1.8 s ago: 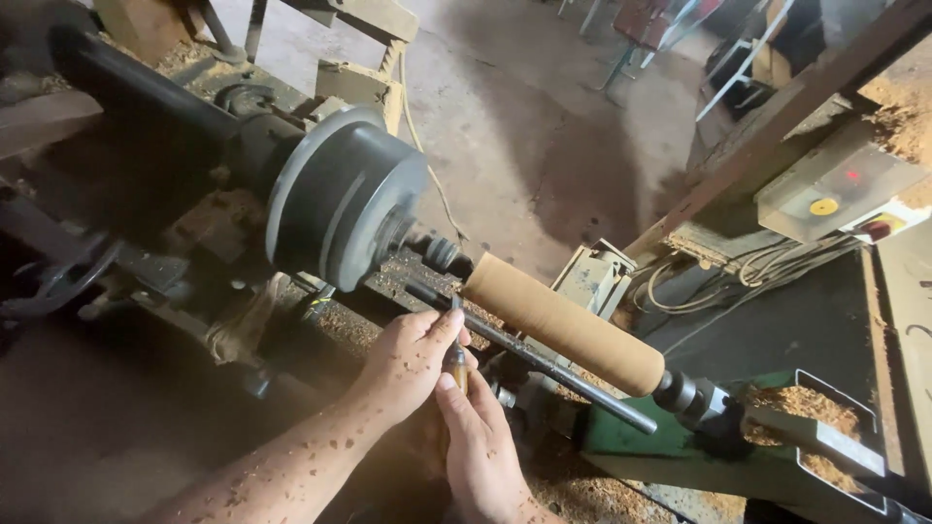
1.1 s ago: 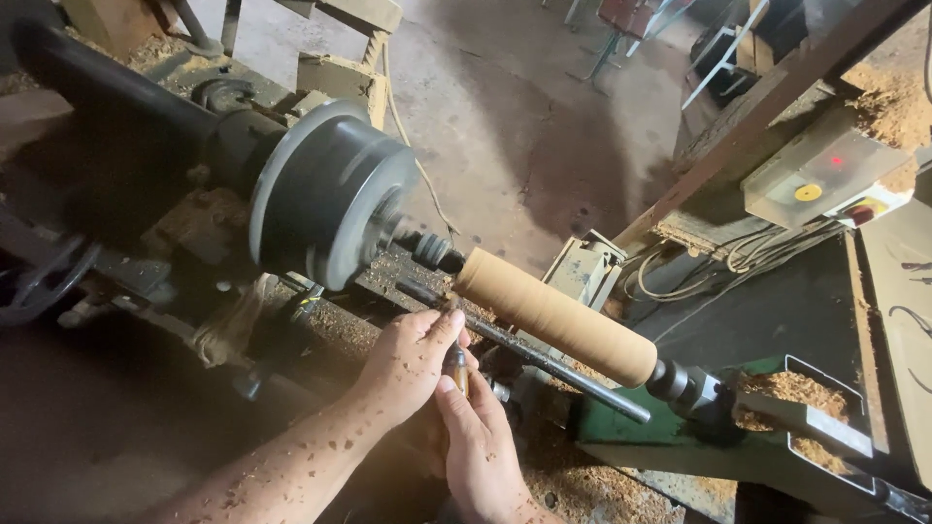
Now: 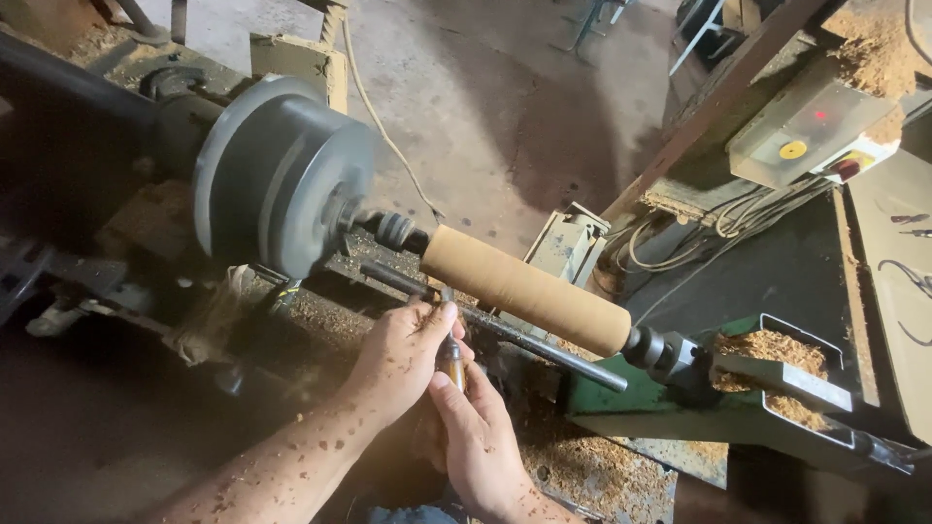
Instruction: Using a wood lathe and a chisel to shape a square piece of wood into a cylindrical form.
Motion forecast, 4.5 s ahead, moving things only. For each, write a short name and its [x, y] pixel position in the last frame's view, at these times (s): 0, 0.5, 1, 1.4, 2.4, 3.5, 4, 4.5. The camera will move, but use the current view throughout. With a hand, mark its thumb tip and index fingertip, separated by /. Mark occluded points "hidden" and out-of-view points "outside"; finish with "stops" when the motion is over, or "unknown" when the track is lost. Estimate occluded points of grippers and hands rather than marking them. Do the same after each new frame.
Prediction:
wood-handled chisel: [451, 355] [472, 364] [485, 370] [496, 373] [528, 388] [512, 378] [522, 382] [537, 386]
left hand: [450, 302]/[461, 341] [472, 313]/[485, 351] [485, 318]/[497, 356] [498, 323]/[509, 357] [530, 334]/[539, 373] [512, 321]/[524, 363] [525, 331]/[535, 369] [540, 335]/[550, 370]
right hand: [439, 375]/[444, 321] [457, 382]/[462, 329] [474, 391]/[480, 335] [482, 393]/[477, 348] [512, 407]/[512, 352] [498, 396]/[495, 343] [508, 402]/[510, 349] [522, 405]/[522, 352]

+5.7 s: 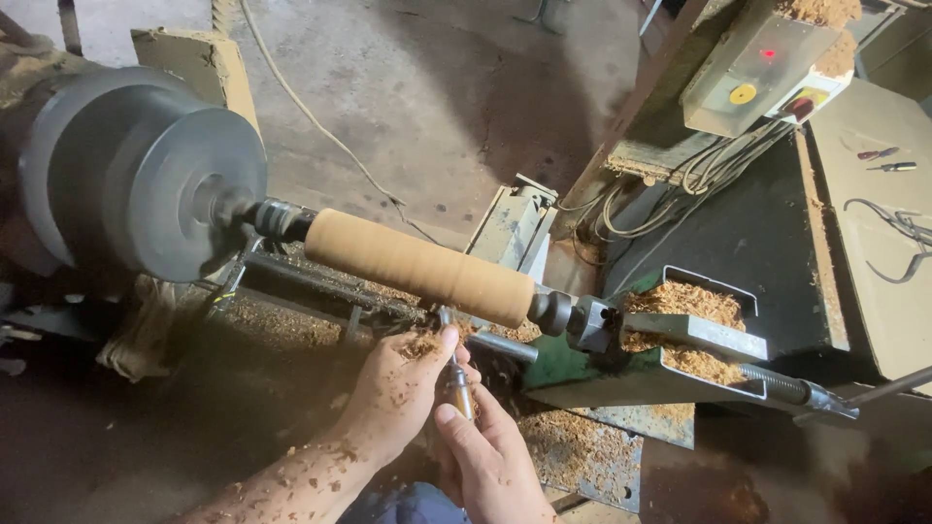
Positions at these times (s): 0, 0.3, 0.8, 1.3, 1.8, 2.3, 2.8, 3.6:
wood-handled chisel: [456, 381] [465, 384] [482, 390] [495, 395] [508, 399] [519, 404] [531, 407] [533, 410]
left hand: [450, 330]/[468, 362] [457, 330]/[473, 367] [478, 337]/[493, 371] [493, 343]/[509, 372] [506, 346]/[519, 378] [514, 350]/[527, 379] [526, 356]/[541, 388] [534, 357]/[492, 356]
right hand: [442, 404]/[447, 350] [448, 409]/[446, 361] [462, 414]/[457, 412] [474, 418]/[482, 428] [488, 421]/[491, 429] [499, 424]/[504, 434] [508, 428]/[519, 450] [511, 432]/[517, 449]

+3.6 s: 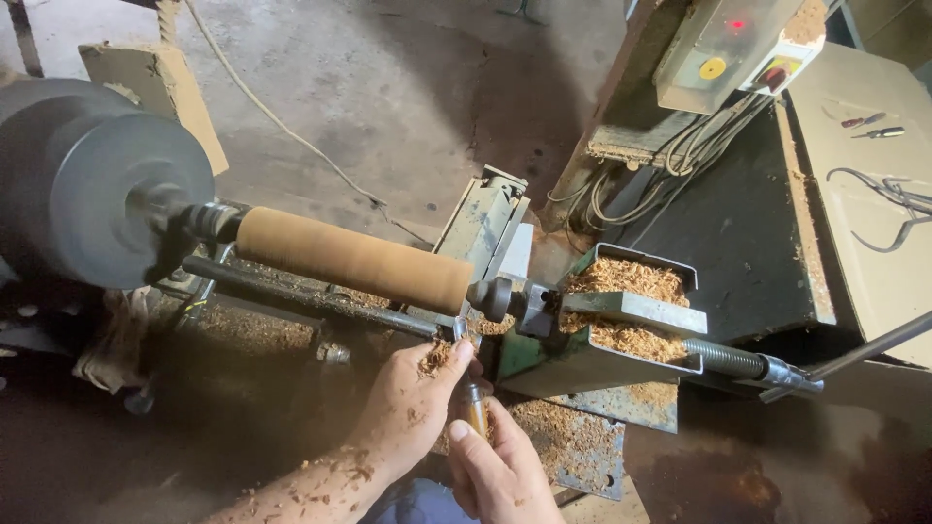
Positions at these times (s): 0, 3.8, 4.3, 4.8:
left hand: [465, 341]/[436, 344] [242, 351]/[228, 311] [342, 227]/[337, 192] [344, 256]/[328, 237]

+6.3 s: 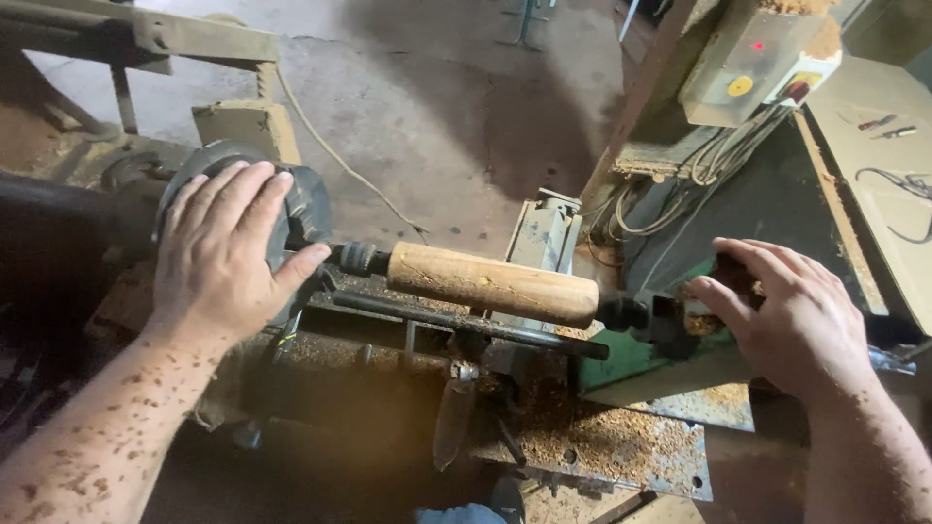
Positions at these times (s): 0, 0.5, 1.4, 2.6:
round metal lathe chuck: [245, 226] [243, 228] [247, 229] [272, 239]
left hand: [321, 254]/[283, 180] [317, 293]/[264, 231] [329, 230]/[288, 170] [350, 154]/[325, 126]

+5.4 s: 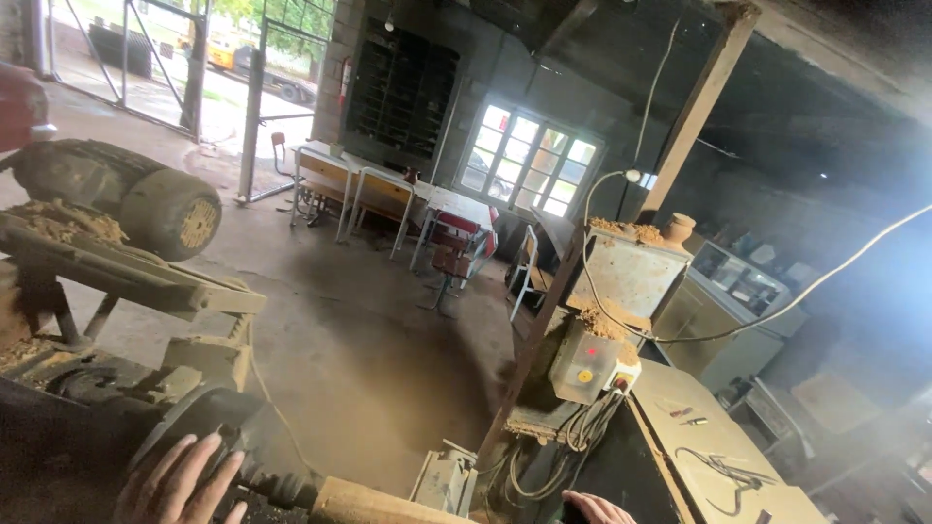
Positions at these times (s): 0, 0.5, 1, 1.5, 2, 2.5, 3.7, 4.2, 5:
wooden cylinder workpiece: [390, 509] [412, 518] [447, 511] [480, 490] [486, 491] [460, 505] outside stops
round metal lathe chuck: [207, 451] [207, 453] [228, 458] [244, 453] [230, 459] [234, 453] [191, 461] stops
left hand: [243, 501]/[240, 454] outside/[241, 483] [268, 506]/[252, 462] [279, 485]/[270, 438] outside [320, 477]/[298, 425] outside/[210, 506] outside outside
right hand: outside/[558, 491] outside/[570, 497] outside/[578, 497] outside/[575, 502] outside/[568, 522] outside outside/[560, 523] outside/[556, 516] outside/[553, 506]

